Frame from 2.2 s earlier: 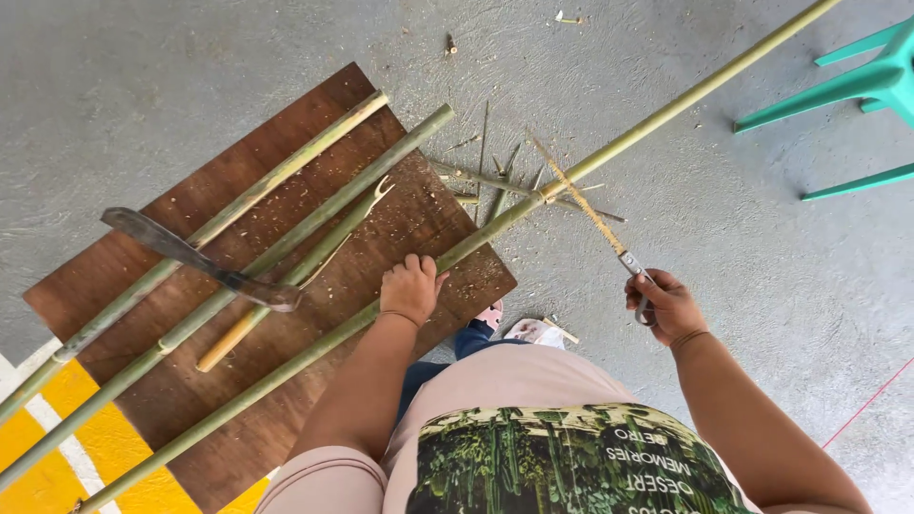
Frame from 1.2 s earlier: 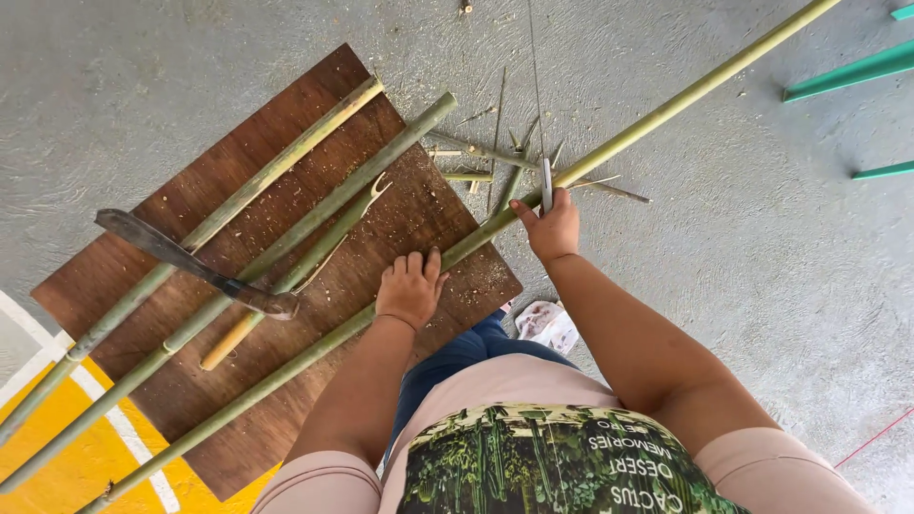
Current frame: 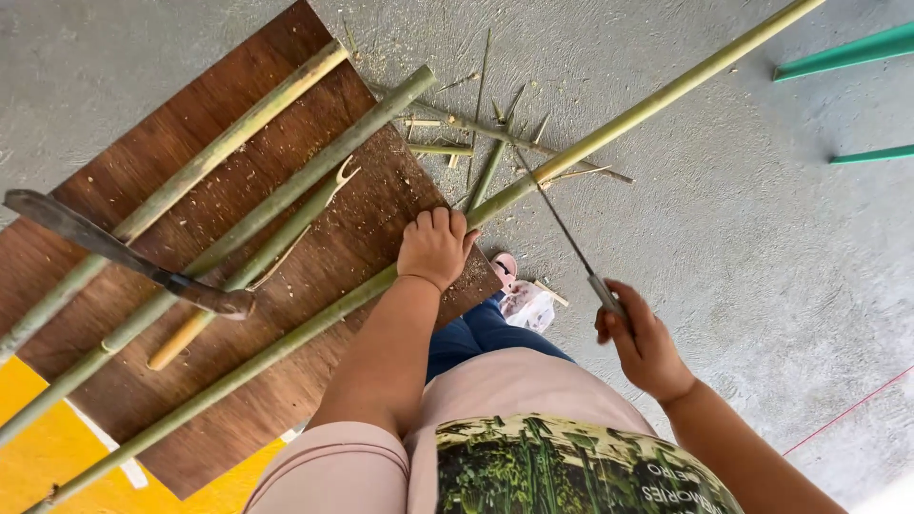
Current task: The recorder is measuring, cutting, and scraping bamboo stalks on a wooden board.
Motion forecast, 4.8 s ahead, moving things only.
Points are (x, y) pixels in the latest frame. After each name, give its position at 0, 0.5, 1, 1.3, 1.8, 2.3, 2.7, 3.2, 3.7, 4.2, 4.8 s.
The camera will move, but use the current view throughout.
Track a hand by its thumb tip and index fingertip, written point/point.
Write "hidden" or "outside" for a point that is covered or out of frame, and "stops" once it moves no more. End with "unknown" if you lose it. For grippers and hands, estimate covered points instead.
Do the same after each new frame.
small hand saw with grey handle: (571, 240) (550, 268) (551, 267) (538, 255) (545, 263) (538, 256) (537, 255) (540, 256) (539, 257) stops
right hand: (609, 317)/(606, 285) (597, 332)/(585, 304) (597, 336)/(586, 305) (583, 324)/(572, 294) (590, 333)/(580, 302) (582, 324)/(570, 293) (581, 323)/(571, 292) (585, 326)/(574, 295) (582, 330)/(572, 297) (581, 330)/(570, 297) (586, 337)/(574, 303)

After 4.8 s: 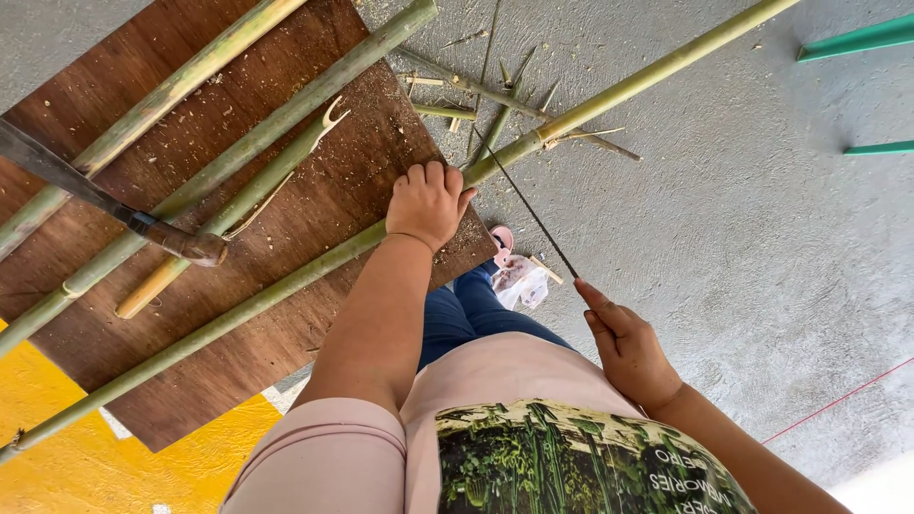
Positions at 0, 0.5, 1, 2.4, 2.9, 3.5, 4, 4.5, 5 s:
small hand saw with grey handle: (548, 237) (547, 233) (547, 232) (527, 208) (517, 194) (514, 192) (511, 187) (508, 183) (537, 209)
left hand: (472, 190)/(446, 181) (472, 190)/(445, 178) (471, 190)/(445, 176) (470, 189)/(445, 173) (470, 190)/(446, 177) (469, 188)/(444, 174) (468, 188)/(443, 174) (468, 192)/(444, 177) (489, 206)/(466, 196)
right hand: (587, 318)/(578, 281) (587, 313)/(578, 277) (588, 313)/(580, 279) (565, 283)/(557, 249) (556, 271)/(548, 236) (554, 270)/(547, 236) (554, 265)/(544, 231) (549, 259)/(540, 225) (577, 286)/(568, 254)

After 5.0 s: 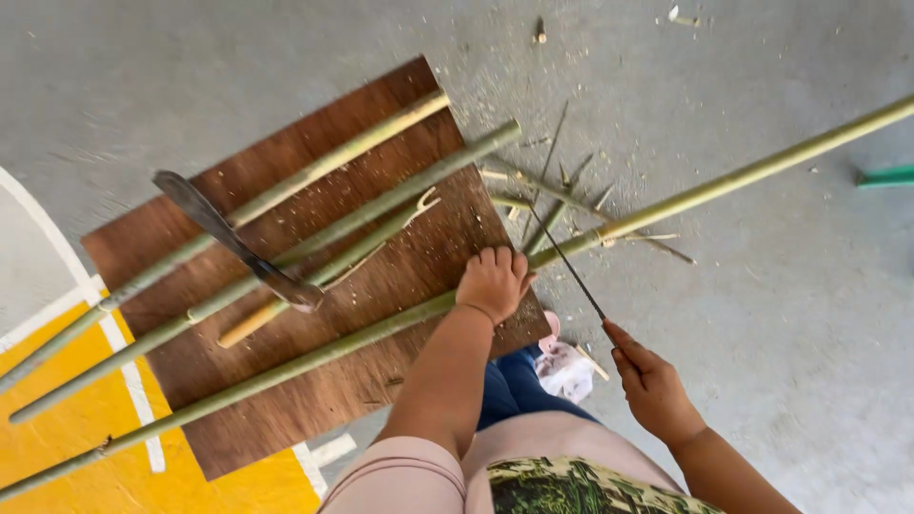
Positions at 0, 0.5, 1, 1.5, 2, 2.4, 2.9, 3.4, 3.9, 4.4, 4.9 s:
small hand saw with grey handle: (577, 281) (586, 291) (593, 307) (556, 256) (562, 271) (600, 317) (552, 254) (540, 235) (589, 305) (572, 284) (529, 218)
right hand: (614, 356)/(606, 325) (621, 366)/(617, 336) (626, 386)/(625, 350) (582, 336)/(586, 297) (589, 347)/(589, 313) (638, 402)/(634, 367) (581, 321)/(579, 289) (567, 297)/(565, 268) (627, 378)/(617, 342) (613, 368)/(603, 333) (553, 266)/(551, 237)

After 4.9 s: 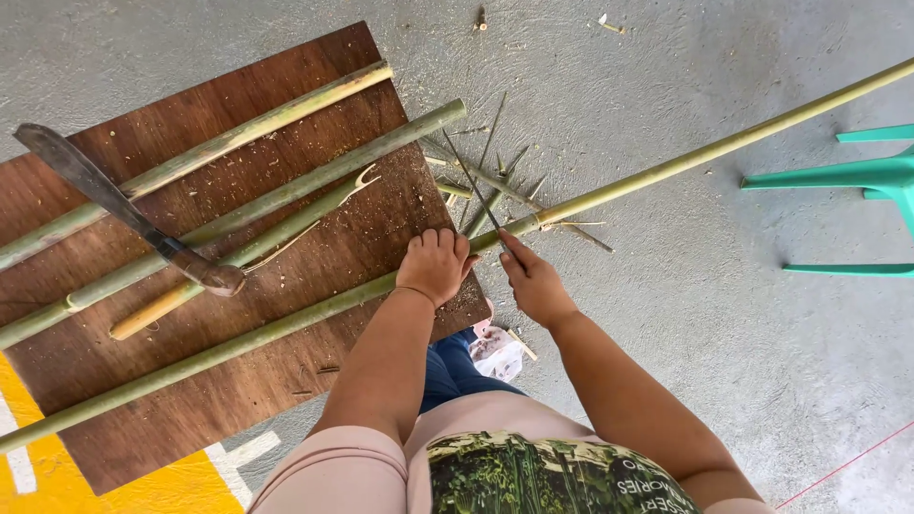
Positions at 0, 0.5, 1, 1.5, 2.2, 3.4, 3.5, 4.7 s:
small hand saw with grey handle: (484, 207) (515, 258) (543, 303) (505, 236) (506, 242) (490, 205) (491, 200) (489, 217)
right hand: (506, 256)/(506, 228) (542, 315)/(538, 286) (577, 376)/(569, 342) (527, 294)/(520, 270) (524, 297)/(524, 274) (511, 267)/(510, 241) (506, 255)/(505, 230) (502, 265)/(504, 237)

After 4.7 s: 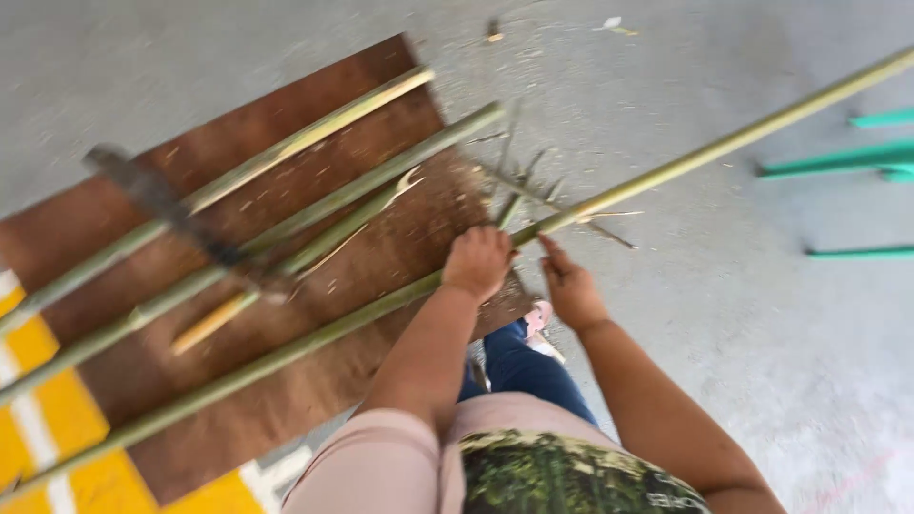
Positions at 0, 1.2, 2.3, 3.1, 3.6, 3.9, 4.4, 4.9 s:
small hand saw with grey handle: (526, 217) (478, 210) (372, 292) stops
medium-length grey-green bamboo pole: (228, 266) (228, 266) (214, 278) (467, 67) (909, 172) (836, 158) (773, 157) (751, 153)
left hand: (516, 253)/(494, 242) (508, 254)/(492, 242) (511, 260)/(510, 240) (505, 270)/(485, 256) (499, 270)/(478, 257) stops
right hand: (544, 263)/(542, 236) (514, 243)/(529, 218) (374, 230)/(390, 200) (620, 341)/(619, 316) (749, 243)/(728, 248) (704, 232)/(683, 240) (652, 229)/(636, 236) (637, 219)/(619, 224)

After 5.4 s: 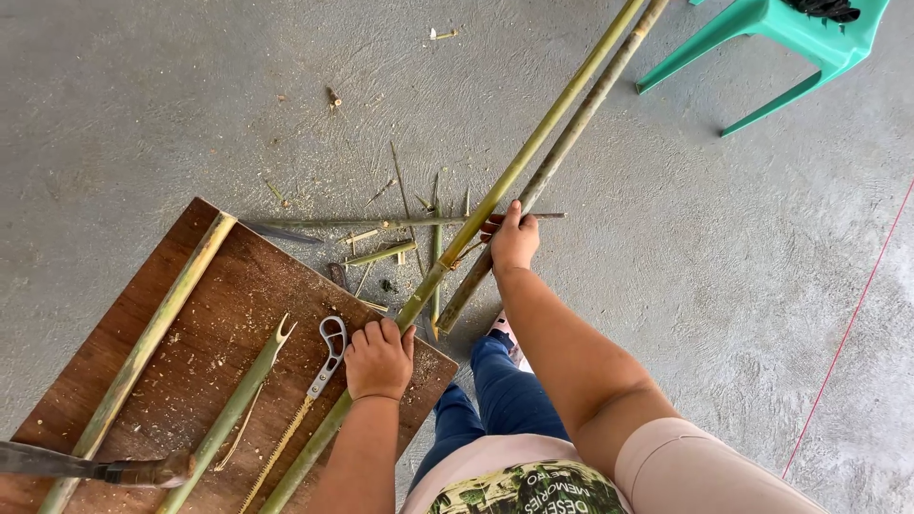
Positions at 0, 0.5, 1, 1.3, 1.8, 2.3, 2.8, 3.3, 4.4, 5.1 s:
medium-length grey-green bamboo pole: (600, 89) (588, 103) (597, 89) (606, 82) (606, 85) (605, 82) (600, 91) (604, 85) outside outside
left hand: (412, 327)/(385, 327) (412, 327)/(385, 324) (415, 334)/(389, 336) (417, 335)/(389, 335) (418, 335)/(390, 332) (419, 337)/(391, 333) (420, 329)/(392, 326) (418, 328)/(392, 322) (349, 345)/(351, 356) (377, 329)/(368, 325)
right hand: (517, 202)/(507, 215) (513, 195)/(503, 212) (511, 196)/(510, 213) (513, 201)/(506, 215) (513, 198)/(508, 216) (515, 193)/(509, 210) (523, 183)/(517, 200) (525, 181)/(518, 196) (308, 454)/(293, 426) (308, 406)/(287, 400)

